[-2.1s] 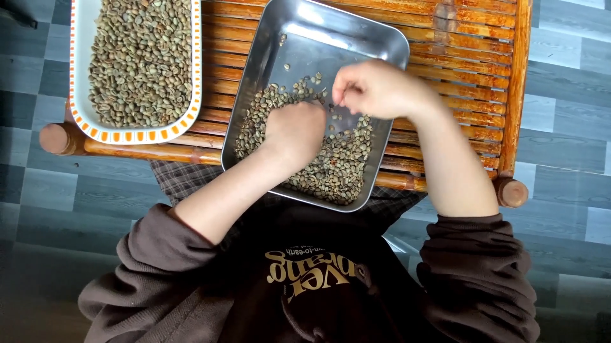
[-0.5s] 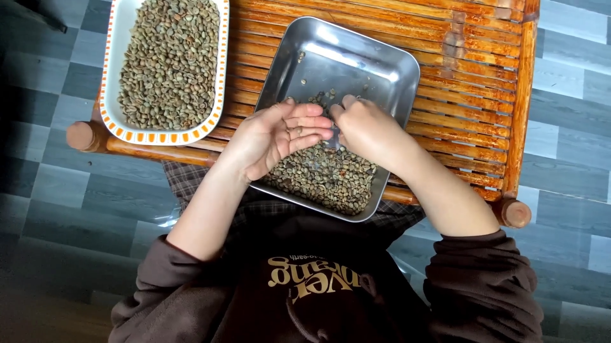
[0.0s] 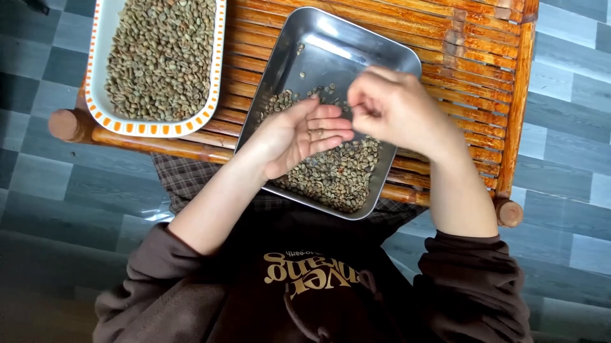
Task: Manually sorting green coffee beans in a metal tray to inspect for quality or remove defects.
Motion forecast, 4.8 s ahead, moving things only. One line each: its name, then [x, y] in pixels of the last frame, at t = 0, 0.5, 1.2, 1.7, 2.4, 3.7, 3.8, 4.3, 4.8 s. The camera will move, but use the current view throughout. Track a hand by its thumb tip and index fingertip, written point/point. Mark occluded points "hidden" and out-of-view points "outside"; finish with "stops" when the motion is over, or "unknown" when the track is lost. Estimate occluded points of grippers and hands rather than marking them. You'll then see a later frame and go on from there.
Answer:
left hand: [314, 96]/[342, 110] [172, 42]/[195, 66] [315, 129]/[321, 130] [317, 131]/[317, 121] [283, 112]/[290, 103] [344, 138]/[330, 146] [341, 138]/[325, 151] [347, 133]/[336, 136] [325, 117]/[317, 135]
right hand: [361, 103]/[358, 103] [335, 118]/[329, 122] [350, 117]/[343, 115] [358, 111]/[344, 107] [347, 131]/[343, 131] [369, 96]/[362, 96] [365, 99]/[357, 96] [364, 94]/[356, 92] [359, 128]/[352, 126]

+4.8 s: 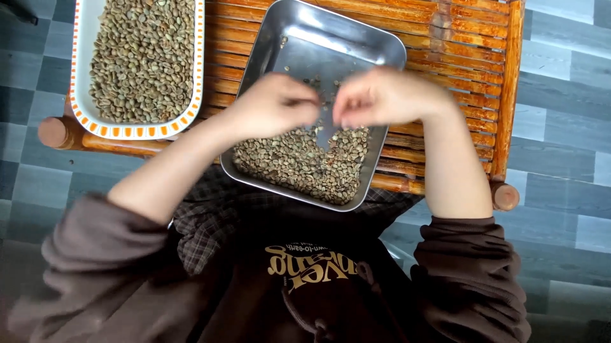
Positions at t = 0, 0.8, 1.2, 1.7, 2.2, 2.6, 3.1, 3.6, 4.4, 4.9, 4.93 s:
left hand: [312, 110]/[304, 129] [309, 139]/[311, 144] [312, 136]/[314, 145] [264, 121]/[275, 120] [275, 127]/[291, 132] [290, 150]/[294, 151] [305, 144]/[307, 154] [295, 143]/[293, 145] [296, 108]/[323, 127] [186, 44]/[220, 74] [172, 41]/[206, 68]
right hand: [346, 120]/[339, 118] [351, 115]/[345, 117] [341, 120]/[338, 124] [323, 157]/[320, 155] [325, 160]/[321, 158] [332, 124]/[328, 128] [332, 125]/[328, 128] [323, 146]/[321, 145] [340, 106]/[344, 106] [315, 128]/[292, 119] [312, 137]/[286, 127]

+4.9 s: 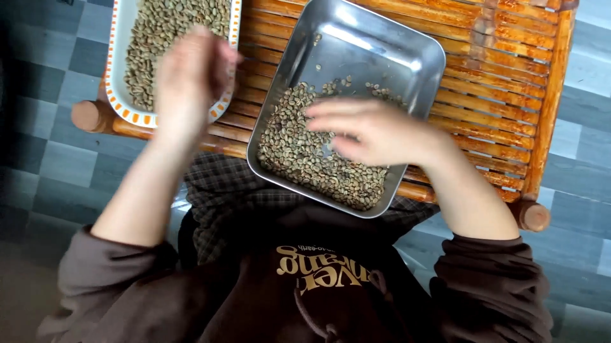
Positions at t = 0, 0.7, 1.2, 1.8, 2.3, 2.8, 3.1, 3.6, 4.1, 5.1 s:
left hand: [206, 33]/[237, 61] [303, 131]/[313, 116] [302, 134]/[305, 125] [324, 101]/[317, 107] [313, 98]/[308, 104] [320, 117]/[325, 111] [333, 111]/[334, 114] [339, 115]/[342, 114] [329, 102]/[330, 103] [313, 98]/[325, 94]
right hand: [336, 136]/[312, 125] [356, 114]/[355, 115] [346, 111]/[340, 106] [350, 101]/[351, 102] [346, 111]/[341, 111] [343, 112]/[336, 104] [367, 92]/[357, 77] [356, 107]/[336, 91] [364, 105]/[346, 90] [345, 146]/[339, 145]

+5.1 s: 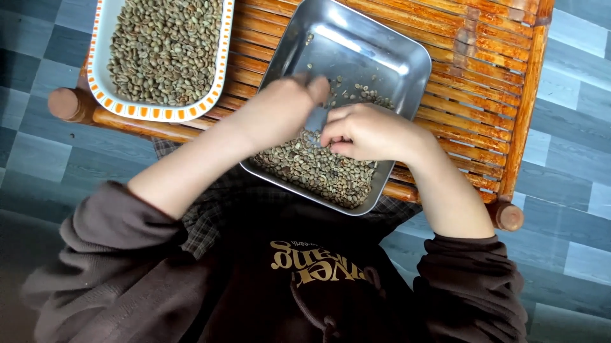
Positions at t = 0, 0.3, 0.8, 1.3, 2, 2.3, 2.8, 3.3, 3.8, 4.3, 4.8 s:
small handful of green coffee beans: hidden hidden [353, 101] hidden hidden hidden hidden hidden [371, 110] [366, 103] [361, 96]
left hand: [304, 99]/[316, 96] [294, 127]/[304, 102] [308, 80]/[317, 81] [300, 133]/[309, 127] [312, 129]/[316, 130] [265, 90]/[265, 78] [247, 97]/[251, 81] [305, 128]/[314, 130] [302, 130]/[313, 132] [301, 130]/[306, 130] [322, 138]/[329, 135]
right hand: [334, 147]/[329, 146] [332, 145]/[329, 146] [354, 74]/[336, 104] [348, 110]/[329, 121] [342, 114]/[329, 121] [324, 125]/[317, 130] [315, 137]/[312, 140] [364, 99]/[352, 105] [373, 97]/[358, 109] [361, 98]/[349, 109] [368, 91]/[342, 89]

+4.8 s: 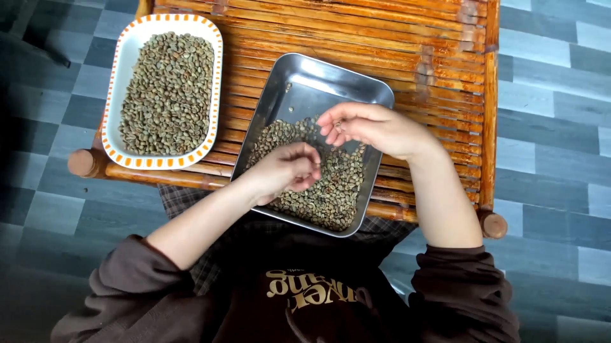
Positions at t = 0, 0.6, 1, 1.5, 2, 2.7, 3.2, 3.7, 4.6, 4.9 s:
left hand: [311, 166]/[317, 163] [256, 113]/[271, 112] [229, 123]/[228, 112] [297, 164]/[303, 158] [316, 183]/[324, 178] [295, 169]/[302, 164] [310, 171]/[316, 167] [315, 182]/[320, 179] [342, 190]/[347, 181] [347, 171]/[347, 168]
right hand: [345, 122]/[322, 123] [350, 126]/[333, 121] [336, 139]/[325, 143] [336, 175]/[325, 168] [346, 149]/[342, 150] [334, 170]/[331, 169] [341, 165]/[340, 168] [358, 144]/[350, 146] [359, 140]/[359, 145] [360, 138]/[361, 144]

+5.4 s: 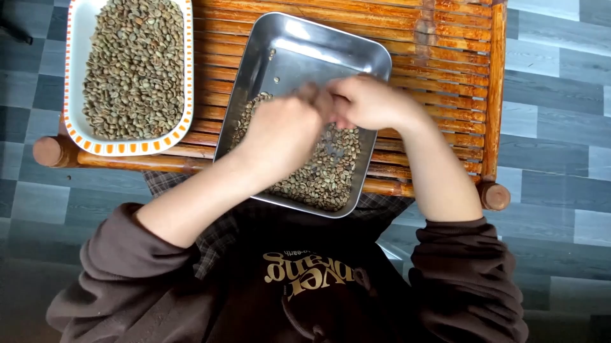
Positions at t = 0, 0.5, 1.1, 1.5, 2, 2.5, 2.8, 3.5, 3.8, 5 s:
small handful of green coffee beans: hidden [350, 86] [312, 109] [289, 123] hidden hidden hidden hidden hidden hidden
left hand: [312, 118]/[315, 114] [330, 147]/[332, 147] [322, 143]/[330, 146] [277, 87]/[308, 99] [172, 70]/[174, 63] [240, 131]/[253, 122] [250, 139]/[258, 131] [267, 158]/[273, 150] [268, 153]/[274, 147] [276, 157]/[271, 154]
right hand: [333, 103]/[332, 114] [334, 66]/[335, 91] [341, 65]/[338, 83] [327, 65]/[302, 77] [297, 194]/[274, 183] [318, 152]/[305, 150] [326, 132]/[322, 135] [297, 140]/[293, 142] [299, 132]/[295, 135] [310, 139]/[306, 135]

